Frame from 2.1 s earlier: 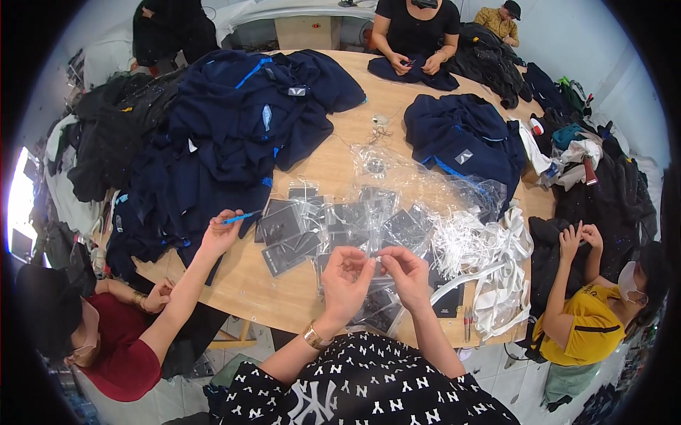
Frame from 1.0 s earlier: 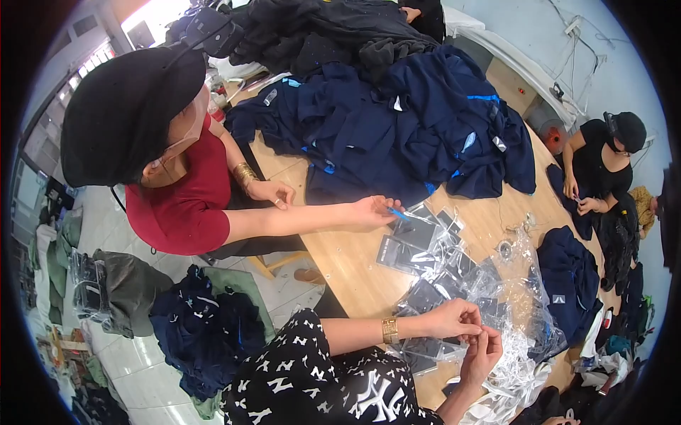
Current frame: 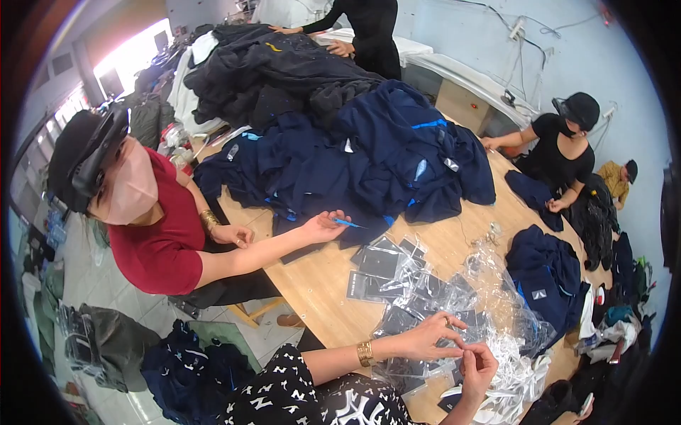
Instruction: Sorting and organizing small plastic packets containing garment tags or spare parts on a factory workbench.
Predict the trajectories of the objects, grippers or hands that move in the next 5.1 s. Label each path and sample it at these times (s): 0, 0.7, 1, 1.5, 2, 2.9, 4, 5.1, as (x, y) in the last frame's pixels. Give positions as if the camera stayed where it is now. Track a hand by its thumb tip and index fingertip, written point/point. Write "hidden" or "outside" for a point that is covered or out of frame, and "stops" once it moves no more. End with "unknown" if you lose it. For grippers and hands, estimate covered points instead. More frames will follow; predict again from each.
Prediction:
clear packet with dark garment tag: hidden (445, 326) (426, 288) (352, 252) stops
clear packet with dark garment tag: hidden hidden hidden hidden hidden (461, 338) (461, 338) (446, 342)
left hand: (459, 350)/(452, 346) (434, 337)/(447, 331) (418, 304)/(432, 298) (407, 296)/(414, 270) (399, 211)/(383, 177) (429, 312)/(437, 287) (415, 370)/(431, 346) (427, 319)/(429, 316)
right hand: (465, 352)/(464, 351) (465, 349)/(464, 346) (454, 330)/(452, 326) (433, 340)/(443, 328) (461, 363)/(469, 354) (454, 367)/(462, 360) (473, 347)/(479, 347) (482, 373)/(488, 370)

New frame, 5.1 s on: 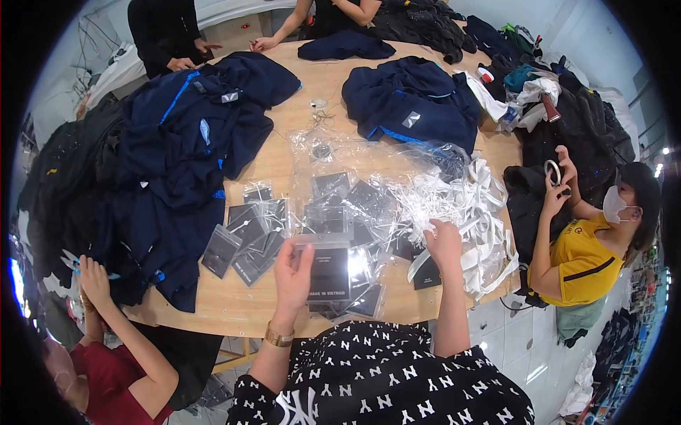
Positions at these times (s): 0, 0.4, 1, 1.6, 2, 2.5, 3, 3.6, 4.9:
clear packet with dark garment tag: (325, 271) (306, 268) (312, 293) (335, 290) (332, 298) (347, 311) (344, 304) (354, 300) (345, 311)
white tag string: hidden (387, 224) (408, 218) (350, 244) (334, 250) (344, 265) (341, 262) (353, 262) (343, 275)
left hand: (311, 248)/(311, 244) (286, 251)/(284, 245) (304, 259)/(305, 254) (325, 252)/(324, 240) (331, 262)/(332, 252) (338, 269)/(346, 262) (322, 265)/(325, 266) (322, 274)/(323, 268) (346, 282)/(334, 267)
right hand: (428, 230)/(431, 223) (387, 227)/(388, 224) (395, 211)/(397, 210) (347, 247)/(351, 244) (348, 251)/(350, 239) (351, 267)/(351, 262) (351, 265)/(353, 254) (375, 250)/(362, 248) (353, 276)/(348, 275)

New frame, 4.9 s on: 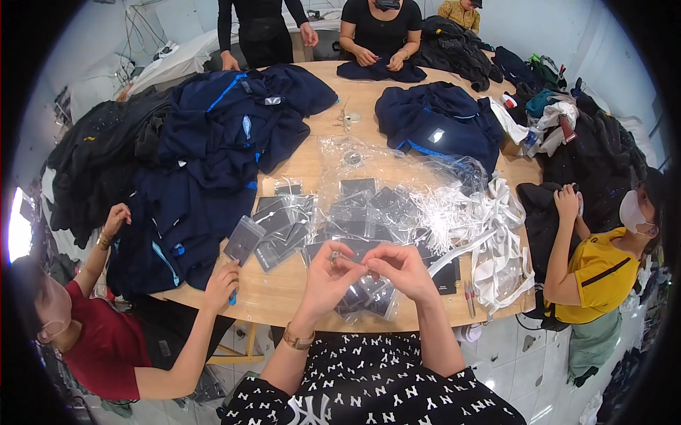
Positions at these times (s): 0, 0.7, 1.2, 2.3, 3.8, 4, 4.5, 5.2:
clear packet with dark garment tag: (359, 278) (365, 282) (366, 280) (369, 277) (372, 276) (370, 273) (322, 250) (233, 222)
white tag string: (360, 262) (369, 258) (367, 254) (371, 253) (372, 249) (369, 252) (361, 245) (249, 208)
left hand: (362, 270)/(352, 255) (364, 265)/(366, 260) (364, 260)/(366, 258) (364, 259)/(366, 258) (366, 255)/(369, 254) (367, 262)/(368, 251) (336, 252)/(331, 252) (278, 273)/(262, 267)

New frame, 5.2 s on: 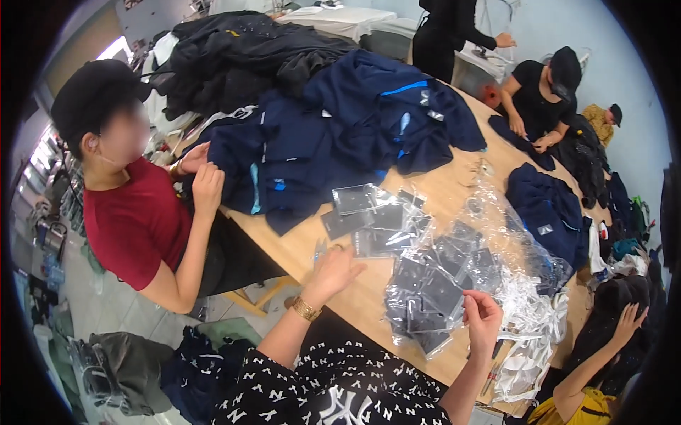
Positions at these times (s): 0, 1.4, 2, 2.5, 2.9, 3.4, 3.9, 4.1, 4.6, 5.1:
blue thread snips: (319, 254) (475, 323) (491, 321) (492, 317) (502, 296) (517, 166) (482, 140) (474, 144) (462, 142) (460, 142)
left hand: (362, 267)/(349, 252) (484, 158)/(470, 121) (498, 152)/(487, 122) (470, 80)/(474, 93) (470, 111)/(472, 123) (463, 144)/(461, 151) (449, 138)/(455, 145) stops
right hand: (468, 297)/(464, 294) (469, 303)/(458, 301) (480, 302)/(471, 302) (484, 299)/(476, 298) (499, 273)/(474, 283) (497, 173)/(496, 179) (476, 154)/(486, 143) (469, 160)/(480, 151) (465, 159)/(475, 149) (463, 158)/(472, 150)

